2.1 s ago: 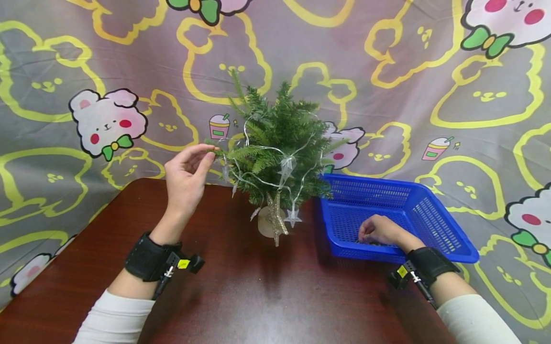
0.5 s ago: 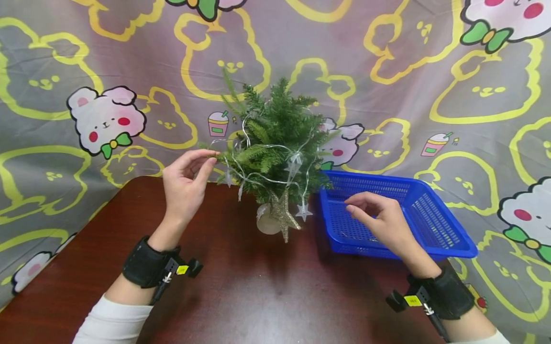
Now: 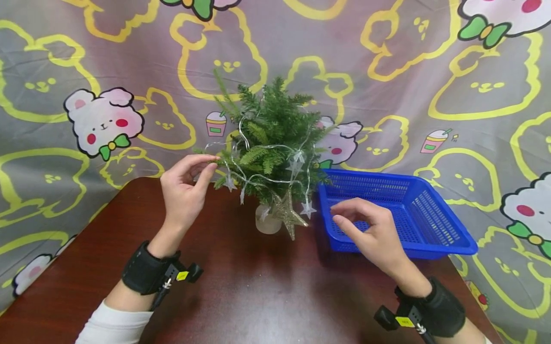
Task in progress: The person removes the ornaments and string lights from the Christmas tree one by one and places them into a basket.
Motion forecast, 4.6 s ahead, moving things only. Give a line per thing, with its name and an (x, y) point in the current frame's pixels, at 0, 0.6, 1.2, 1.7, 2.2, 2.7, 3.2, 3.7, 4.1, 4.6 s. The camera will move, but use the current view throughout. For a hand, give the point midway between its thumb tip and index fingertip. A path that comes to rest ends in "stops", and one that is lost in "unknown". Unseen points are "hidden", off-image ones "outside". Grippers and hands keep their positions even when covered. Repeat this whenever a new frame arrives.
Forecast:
gold glitter star ornament: (287, 213) (287, 213) (287, 213) (291, 210) (293, 209) (295, 208) (296, 206) (298, 202) (299, 211) (300, 213)
right hand: (335, 215) (311, 212) (299, 184) (296, 180) (297, 178) (300, 178) (299, 177) (303, 174) stops

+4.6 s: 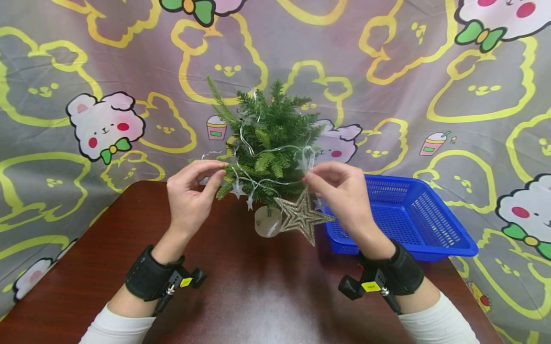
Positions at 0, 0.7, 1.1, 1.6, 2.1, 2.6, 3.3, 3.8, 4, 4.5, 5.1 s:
gold glitter star ornament: (302, 216) (310, 213) (313, 212) (316, 210) (319, 206) (319, 202) (321, 202) (327, 204) (331, 205) (344, 205) (358, 206)
right hand: (306, 175) (312, 168) (314, 164) (314, 160) (314, 155) (314, 149) (317, 148) (322, 149) (325, 150) (339, 153) (356, 158)

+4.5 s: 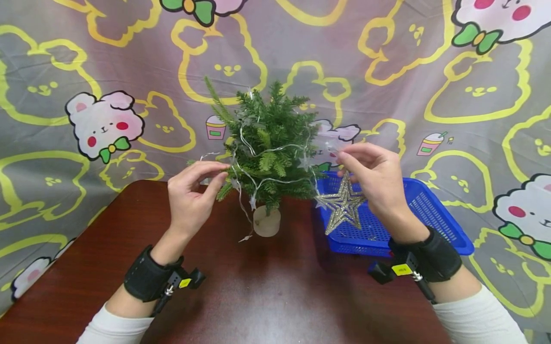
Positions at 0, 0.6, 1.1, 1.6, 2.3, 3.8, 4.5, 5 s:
gold glitter star ornament: (343, 204) (357, 205) (365, 204) (371, 206) (382, 213) (399, 229) (400, 234) (398, 235)
right hand: (338, 153) (355, 158) (366, 162) (375, 170) (391, 182) (410, 204) (412, 220) (410, 228)

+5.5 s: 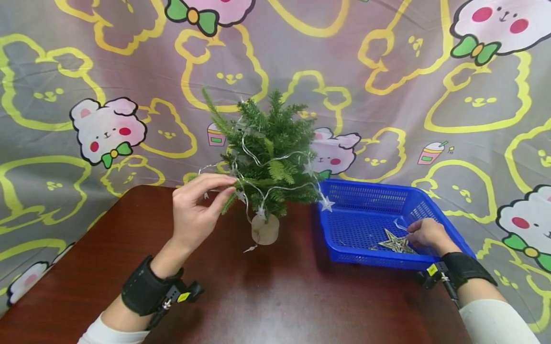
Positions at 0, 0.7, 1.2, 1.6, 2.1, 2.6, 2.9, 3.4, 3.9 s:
left hand: (234, 183) (241, 187) (242, 188) (227, 180) (196, 173) (194, 186) (196, 191) (205, 203) (223, 217)
right hand: (410, 236) (382, 209) (331, 232) (287, 240) (262, 239) (257, 240) (263, 237) (287, 218) (311, 209)

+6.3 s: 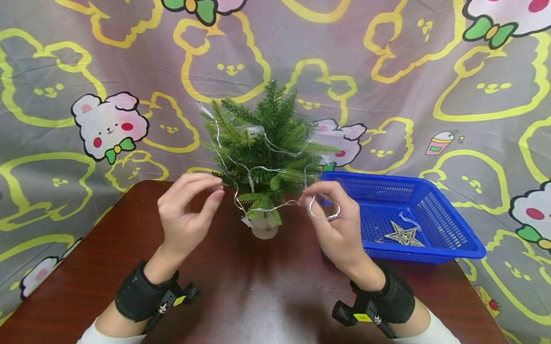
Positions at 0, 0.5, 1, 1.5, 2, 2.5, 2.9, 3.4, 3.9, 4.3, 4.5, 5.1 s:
left hand: (219, 184) (194, 142) (211, 146) (216, 156) (225, 160) (238, 167) (245, 169) (248, 170) (245, 169) (238, 167) (223, 161) (184, 147)
right hand: (306, 196) (292, 205) (276, 217) (277, 214) (283, 203) (303, 199) (310, 207) (297, 208) (289, 229) (277, 232) (275, 229) (273, 217)

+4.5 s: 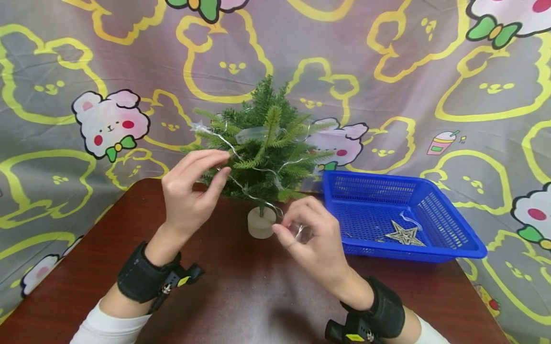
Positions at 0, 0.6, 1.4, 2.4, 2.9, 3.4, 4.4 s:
left hand: (227, 159) (187, 146) (197, 147) (209, 164) (224, 179) (240, 190) (252, 189)
right hand: (279, 228) (276, 216) (281, 221) (283, 211) (287, 210) (300, 211) (296, 200)

